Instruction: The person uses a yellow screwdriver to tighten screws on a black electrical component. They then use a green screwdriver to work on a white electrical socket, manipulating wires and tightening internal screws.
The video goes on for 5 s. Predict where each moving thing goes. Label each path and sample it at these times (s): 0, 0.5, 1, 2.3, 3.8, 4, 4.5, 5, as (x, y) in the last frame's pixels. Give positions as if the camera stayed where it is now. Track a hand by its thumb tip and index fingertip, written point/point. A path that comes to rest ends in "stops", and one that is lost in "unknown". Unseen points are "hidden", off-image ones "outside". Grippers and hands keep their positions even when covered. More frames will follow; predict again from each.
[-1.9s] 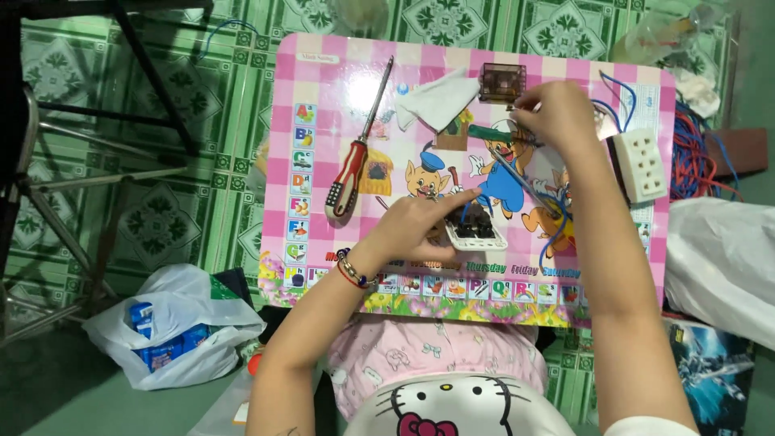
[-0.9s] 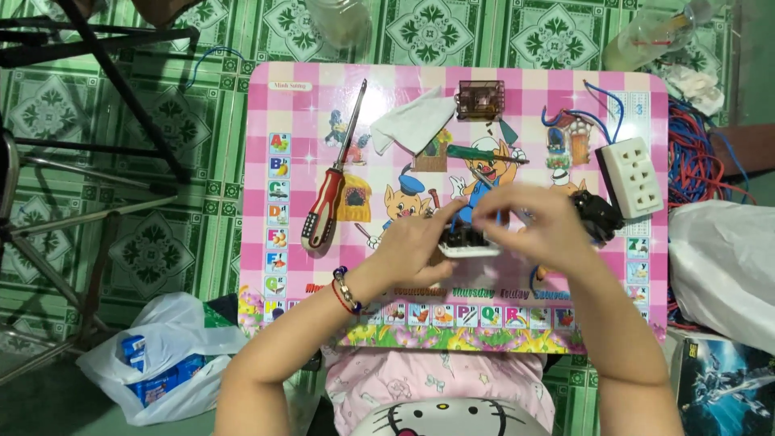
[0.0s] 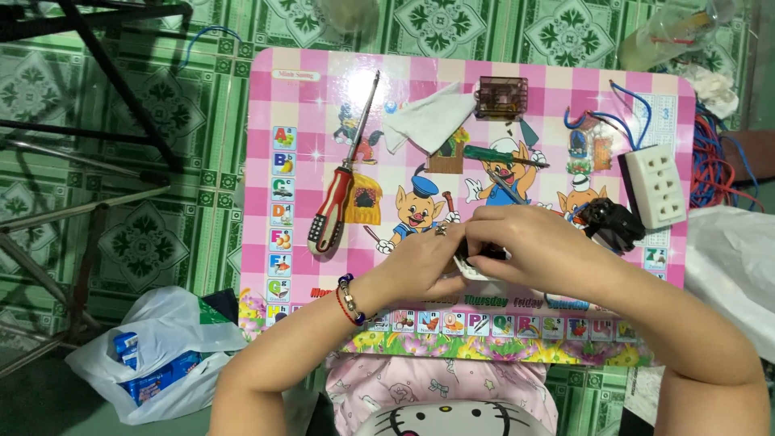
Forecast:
green-handled screwdriver: (498, 157) (498, 157) (498, 157) (498, 157) (490, 155) (492, 146) (544, 259) (503, 256)
right hand: (477, 255)/(477, 257) (477, 256)/(474, 254) (472, 255)/(465, 249) (489, 230)/(485, 227) (500, 159)/(498, 147) (497, 156)/(503, 143) (540, 282)/(584, 228) (492, 263)/(525, 234)

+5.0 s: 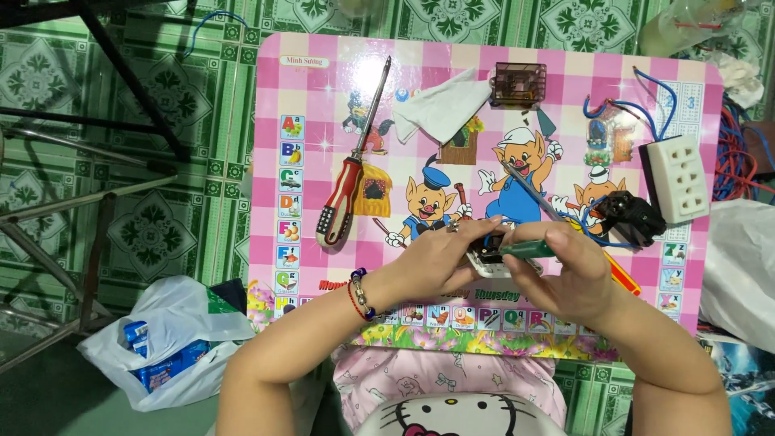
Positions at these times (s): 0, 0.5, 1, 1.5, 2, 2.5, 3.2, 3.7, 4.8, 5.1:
green-handled screwdriver: (523, 251) (519, 249) (517, 245) (518, 257) (525, 277) (535, 283) (573, 298) (538, 272) (526, 275) (526, 270)
right hand: (509, 257)/(548, 229) (511, 255)/(541, 231) (507, 253)/(535, 226) (510, 262)/(533, 250) (518, 284)/(549, 289) (533, 289)/(568, 298) (566, 310)/(586, 286) (532, 276)/(571, 279) (523, 282)/(547, 286) (520, 277)/(547, 280)

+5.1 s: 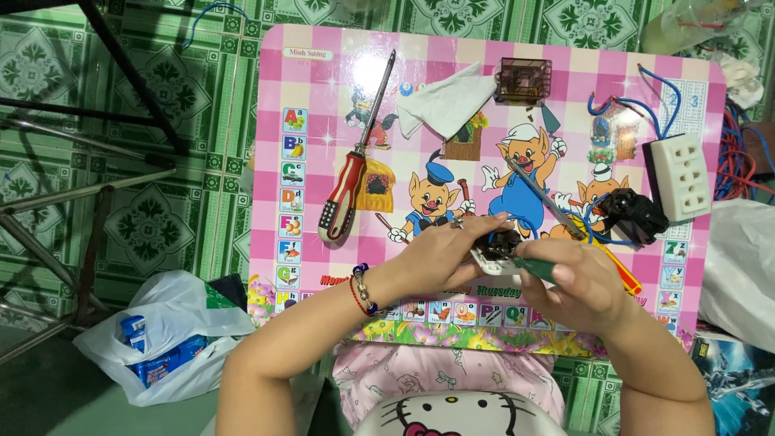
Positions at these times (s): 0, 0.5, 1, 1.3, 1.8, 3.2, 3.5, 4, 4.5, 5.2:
green-handled screwdriver: (532, 266) (525, 262) (524, 267) (520, 270) (521, 273) (517, 270) (524, 277) (529, 268) (522, 272) (514, 267)
right hand: (523, 274)/(552, 276) (509, 265)/(532, 268) (506, 275)/(532, 277) (506, 278)/(524, 285) (506, 285)/(533, 287) (512, 278)/(525, 281) (516, 283)/(545, 275) (527, 279)/(554, 270) (510, 284)/(546, 277) (498, 307)/(534, 277)

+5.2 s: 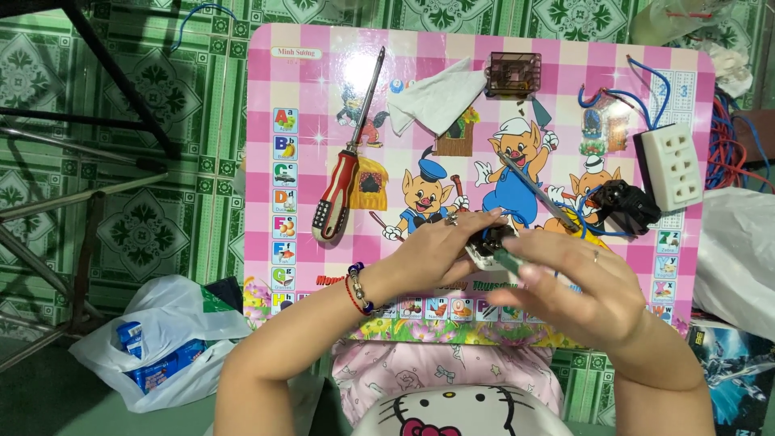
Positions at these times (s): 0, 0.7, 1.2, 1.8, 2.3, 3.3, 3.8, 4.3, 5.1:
green-handled screwdriver: (506, 260) (519, 266) (517, 264) (514, 263) (507, 264) (521, 270) (501, 263) (519, 263) (537, 269)
right hand: (492, 301)/(526, 269) (508, 286)/(550, 278) (513, 283)/(543, 280) (511, 276)/(535, 263) (496, 281)/(524, 273) (517, 293)/(543, 273) (522, 295)/(504, 277) (515, 275)/(528, 256) (534, 277)/(549, 260)

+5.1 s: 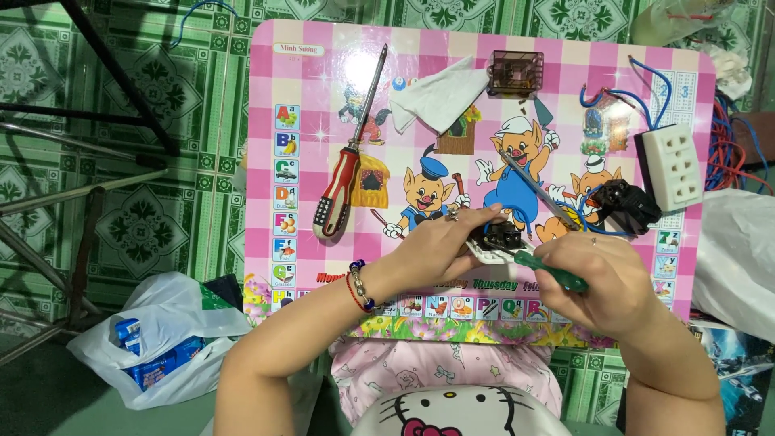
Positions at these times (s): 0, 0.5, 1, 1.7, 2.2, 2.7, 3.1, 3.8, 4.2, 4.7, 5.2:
green-handled screwdriver: (539, 266) (541, 266) (503, 257) (508, 257) (537, 266) (531, 260) (524, 259) (508, 267) (516, 263) (508, 256) (515, 255)
right hand: (537, 275)/(552, 258) (538, 274)/(554, 258) (504, 289)/(502, 267) (510, 285)/(516, 266) (527, 272)/(530, 254) (538, 263)/(542, 261) (537, 265)/(539, 263) (498, 282)/(514, 266) (491, 258)/(499, 239) (521, 276)/(522, 259) (516, 267)/(522, 244)

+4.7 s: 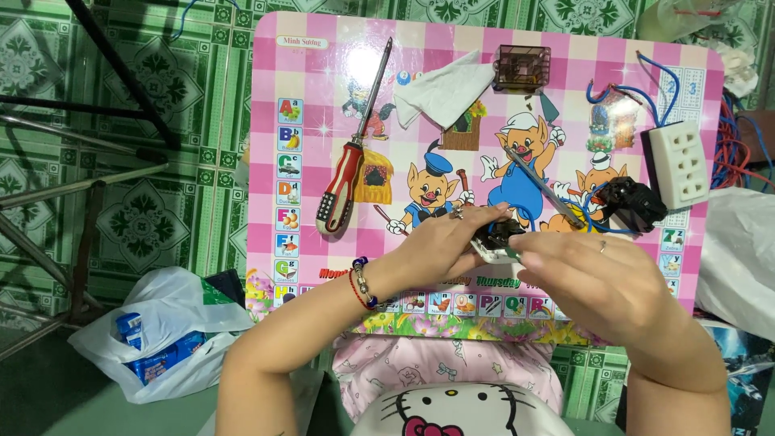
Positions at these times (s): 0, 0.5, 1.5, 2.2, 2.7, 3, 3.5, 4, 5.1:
green-handled screwdriver: (515, 253) (520, 252) (529, 259) (522, 258) (548, 264) (536, 264) (530, 259) (506, 258) (556, 260)
right hand: (527, 274)/(529, 257) (521, 264)/(529, 241) (548, 268)/(536, 252) (522, 267)/(527, 245) (556, 277)/(570, 265) (541, 274)/(547, 261) (542, 273)/(547, 258) (494, 270)/(511, 259) (553, 272)/(572, 254)

